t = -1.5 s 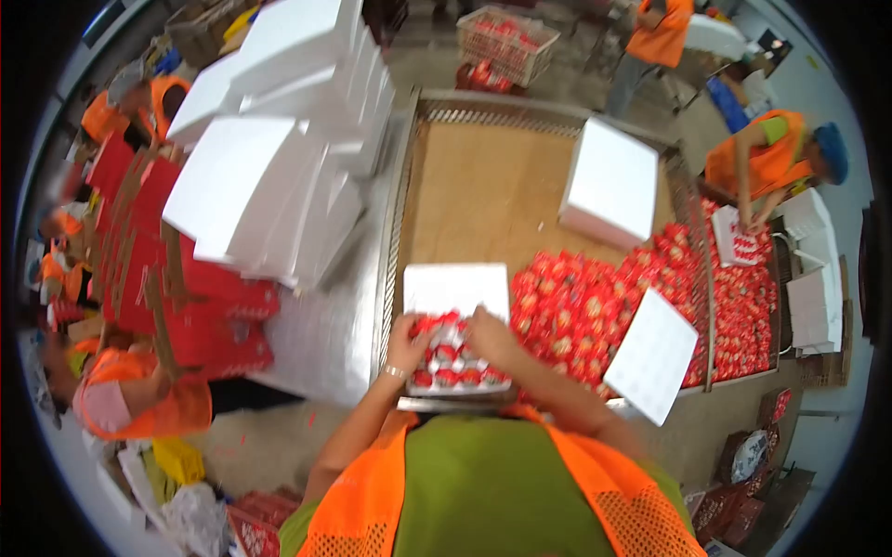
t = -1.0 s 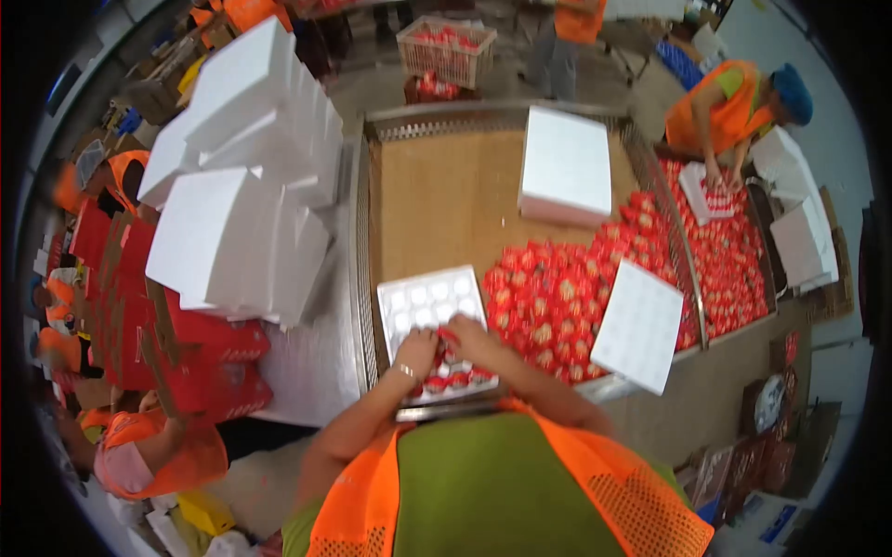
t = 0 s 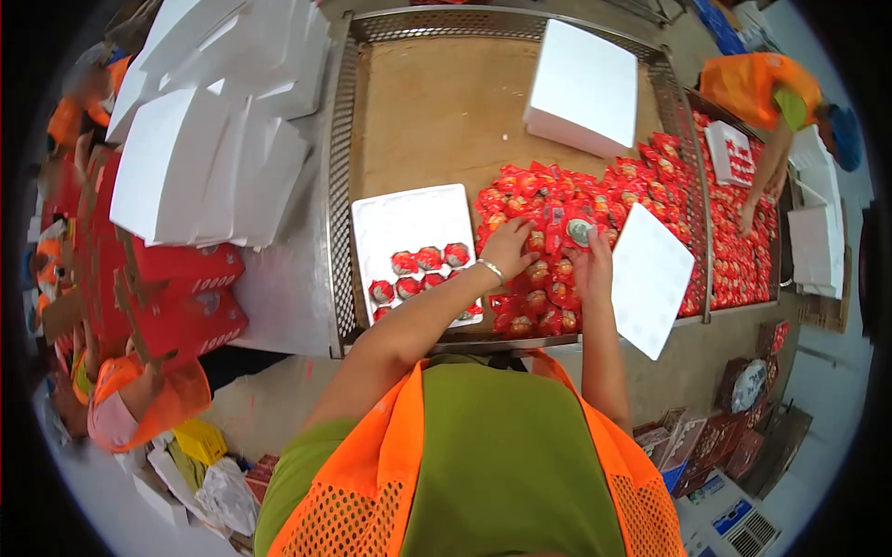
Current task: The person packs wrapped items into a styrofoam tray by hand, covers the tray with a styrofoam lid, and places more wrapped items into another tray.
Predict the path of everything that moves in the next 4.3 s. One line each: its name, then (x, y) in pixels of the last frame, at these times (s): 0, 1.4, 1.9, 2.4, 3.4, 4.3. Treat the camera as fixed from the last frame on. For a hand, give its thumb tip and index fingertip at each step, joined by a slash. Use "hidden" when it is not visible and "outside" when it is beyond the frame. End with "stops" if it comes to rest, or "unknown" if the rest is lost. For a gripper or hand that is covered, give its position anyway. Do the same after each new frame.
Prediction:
egg in red wrapper: (578, 231) (446, 227) stops
egg in red wrapper: (537, 230) (390, 243) (401, 230) (401, 233) stops
egg in red wrapper: hidden hidden hidden (563, 223) (529, 201) (422, 229)
egg in red wrapper: hidden hidden hidden hidden (433, 264) (352, 259)
left hand: (534, 252)/(531, 226) (380, 252)/(380, 240) (408, 247)/(408, 238) (439, 239)/(439, 234) (404, 265)/(423, 250) (351, 268)/(338, 253)
right hand: (593, 230)/(589, 223) (447, 235)/(449, 228) (448, 237)/(451, 228) (555, 227)/(565, 210) (549, 197)/(538, 189) (424, 248)/(422, 233)

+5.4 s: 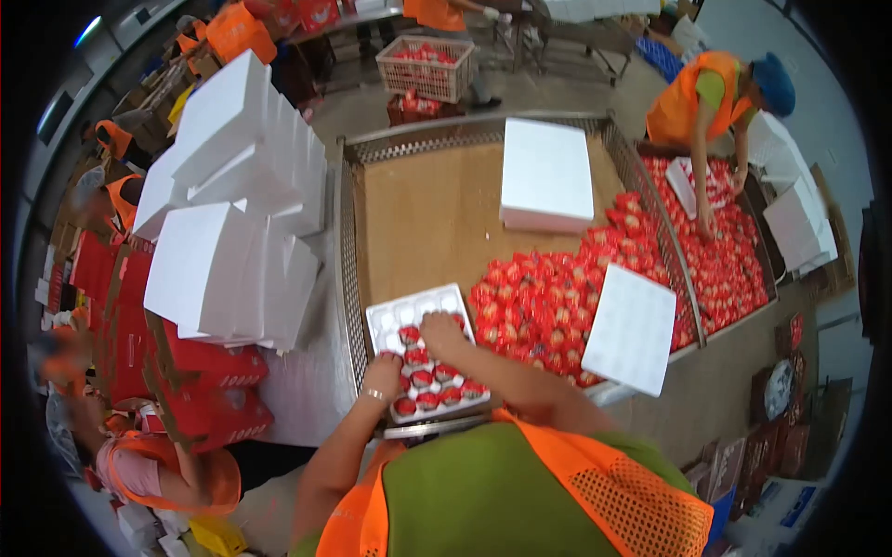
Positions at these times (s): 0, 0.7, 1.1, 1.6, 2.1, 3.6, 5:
egg in red wrapper: hidden hidden (483, 299) (436, 318) (383, 337) stops
egg in red wrapper: hidden hidden (538, 315) (540, 311) (501, 328) (438, 350) (433, 300)
egg in red wrapper: hidden hidden hidden hidden hidden (414, 334) (394, 319)
left hand: (401, 378)/(398, 366) (497, 331)/(493, 323) (492, 318)/(487, 308) (420, 325)/(423, 313) (392, 352)/(391, 340) (402, 338)/(418, 329) (393, 328)/(385, 316)
right hand: (433, 342)/(430, 332) (548, 315)/(548, 305) (537, 320)/(540, 311) (556, 300)/(551, 299) (511, 308)/(507, 308) (439, 364)/(438, 334) (440, 310)/(435, 297)

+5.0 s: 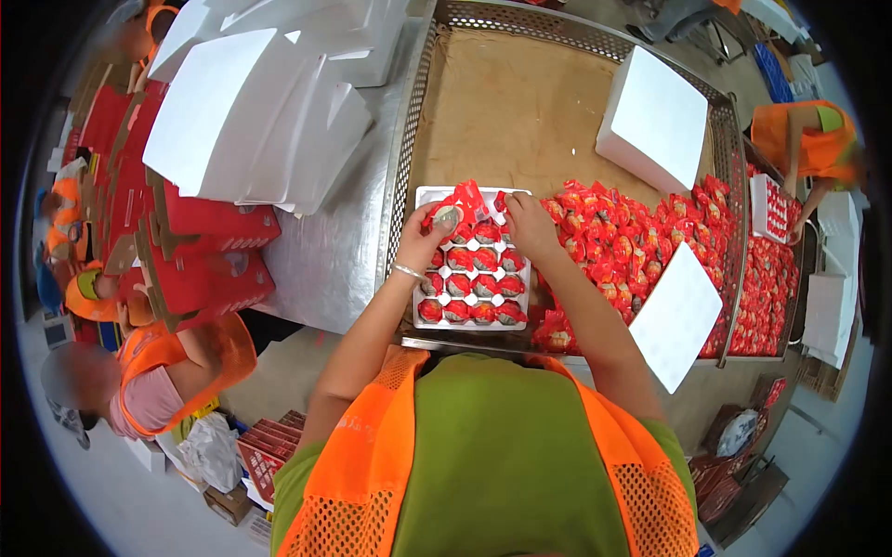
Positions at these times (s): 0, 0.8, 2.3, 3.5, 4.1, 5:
egg in red wrapper: hidden hidden (494, 233) (488, 202) (482, 204) hidden
egg in red wrapper: hidden hidden (477, 244) (419, 272) (421, 265) (588, 348)
left hand: (450, 224)/(442, 205) (458, 216)/(464, 203) (484, 243)/(483, 229) (420, 281)/(417, 258) (417, 277)/(419, 259) (503, 362)/(515, 324)
right hand: (507, 217)/(506, 201) (513, 215)/(520, 201) (499, 239)/(497, 225) (488, 210)/(495, 190) (481, 212)/(486, 203) (587, 363)/(605, 335)

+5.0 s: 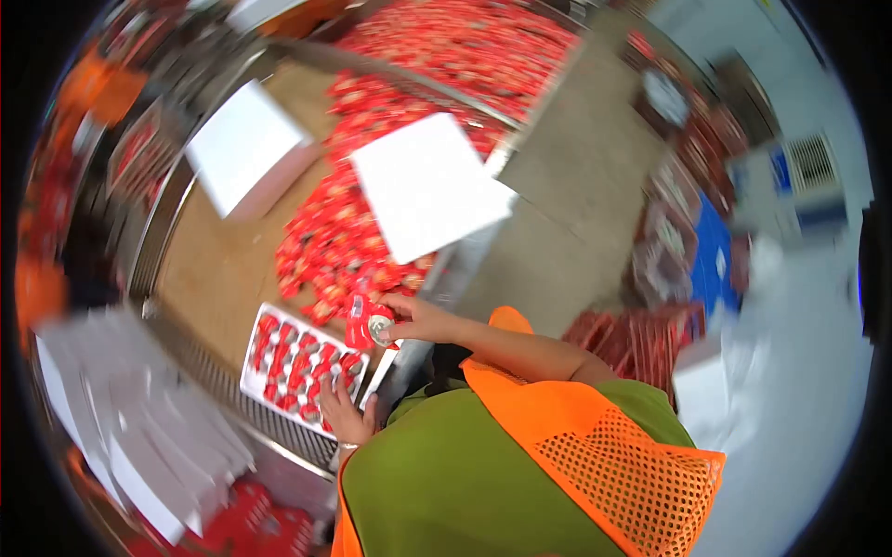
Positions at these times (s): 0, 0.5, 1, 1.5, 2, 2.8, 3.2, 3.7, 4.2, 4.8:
egg in red wrapper: (372, 324) (548, 377) hidden hidden hidden hidden hidden hidden hidden hidden
egg in red wrapper: hidden hidden hidden (360, 289) (298, 323) (252, 388) (251, 389) (254, 381) stops
left hand: (373, 397)/(339, 376) (374, 400)/(354, 378) (375, 403)/(350, 384) (347, 395)/(330, 388) (346, 393)/(327, 390) (360, 398)/(356, 402) (361, 396)/(346, 387) (354, 398)/(336, 391) (297, 394)/(271, 391) (264, 397)/(247, 403)
right hand: (383, 333)/(373, 298) (555, 371)/(547, 371) (562, 328)/(559, 326) (384, 312)/(367, 302) (294, 311)/(289, 311) (253, 392)/(253, 387) (254, 391)/(249, 386) (257, 389)/(247, 384) (280, 338)/(272, 332) (284, 340)/(278, 330)

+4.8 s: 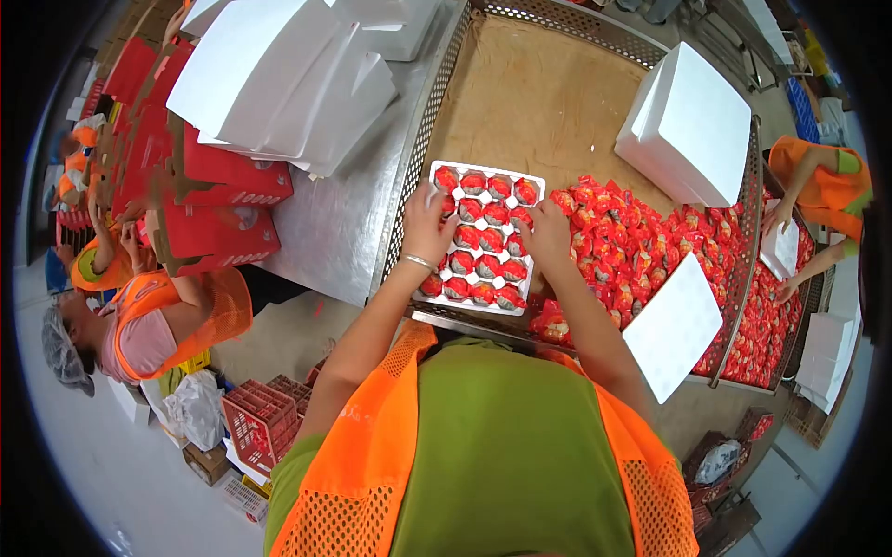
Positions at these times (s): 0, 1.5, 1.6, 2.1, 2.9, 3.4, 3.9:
white styrofoam egg tray: (478, 237) (477, 238) (477, 237) (478, 238) (487, 228) (489, 235) (457, 244)
egg in red wrapper: (467, 237) (465, 236) (465, 236) (466, 237) (476, 229) (483, 254) (443, 258)
egg in red wrapper: (491, 241) (492, 241) (492, 241) (492, 241) (506, 232) (530, 247) (484, 243)
egg in red wrapper: (520, 217) (521, 217) (522, 217) (519, 218) (541, 207) (566, 187) (506, 187)
egg in red wrapper: (470, 210) (470, 210) (470, 209) (471, 210) (481, 196) (473, 202) (426, 217)
egg in red wrapper: (496, 213) (496, 213) (497, 212) (497, 213) (512, 201) (521, 192) (465, 200)
egg in red wrapper: hidden (438, 232) (438, 230) (438, 232) (444, 223) (425, 256) (395, 269)
egg in red wrapper: (445, 206) (442, 205) (442, 205) (442, 206) (447, 190) (412, 207) (376, 230)
egg in red wrapper: (525, 191) (525, 192) (526, 191) (525, 192) (545, 175) (553, 133) (484, 144)
egg in red wrapper: (472, 182) (472, 182) (472, 182) (473, 183) (484, 160) (454, 140) (399, 171)
egg in red wrapper: (499, 187) (498, 187) (499, 186) (499, 187) (515, 167) (505, 135) (442, 157)
egg in red wrapper: (446, 178) (446, 179) (446, 179) (445, 179) (450, 155) (396, 149) (355, 188)
left hand: (449, 211)/(431, 187) (427, 211)/(434, 221) (429, 212)/(436, 224) (424, 210)/(431, 221) (419, 208)/(440, 210) (479, 210)/(530, 210) (454, 231)/(495, 226)
right hand: (521, 223)/(529, 213) (533, 245)/(532, 246) (528, 244)/(529, 246) (518, 222)/(526, 211) (558, 243)/(536, 235) (609, 267)/(595, 239) (683, 347)/(708, 358)

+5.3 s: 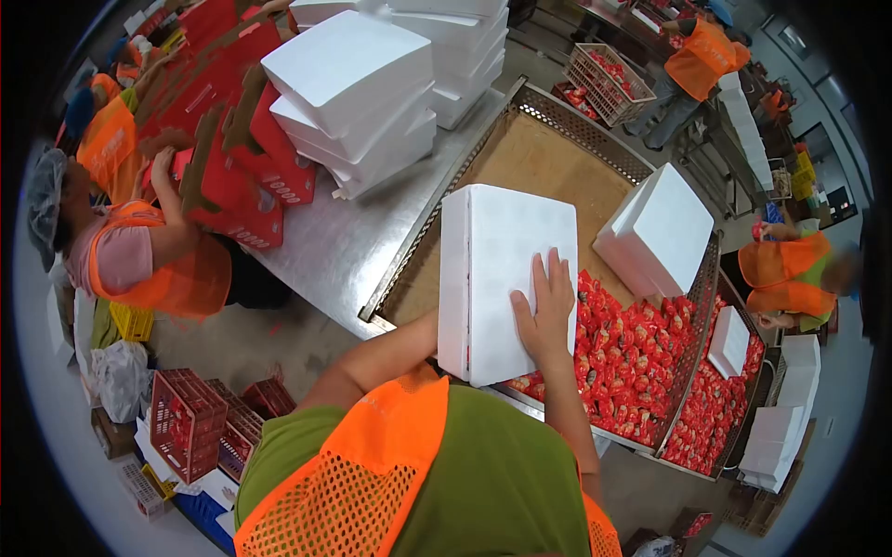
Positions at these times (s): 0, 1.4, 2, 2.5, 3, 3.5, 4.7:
white styrofoam egg tray: (481, 285) (377, 73) (343, 32) (346, 28) (374, 25) hidden hidden
white styrofoam lid: (519, 284) (377, 53) (340, 4) (340, 3) (366, 3) hidden hidden
egg in red wrapper: hidden hidden hidden hidden hidden (561, 357) outside
left hand: (503, 257)/(529, 263) (239, 106)/(289, 87) (276, 15)/(311, 25) (299, 22)/(281, 16) (492, 385)/(508, 359) (489, 392)/(500, 377) (517, 500)/(542, 503)
right hand: (518, 295)/(544, 258) (554, 272)/(544, 263) (534, 354)/(542, 347) (531, 353)/(541, 344) (538, 362)/(552, 351) (545, 367)/(553, 361) outside

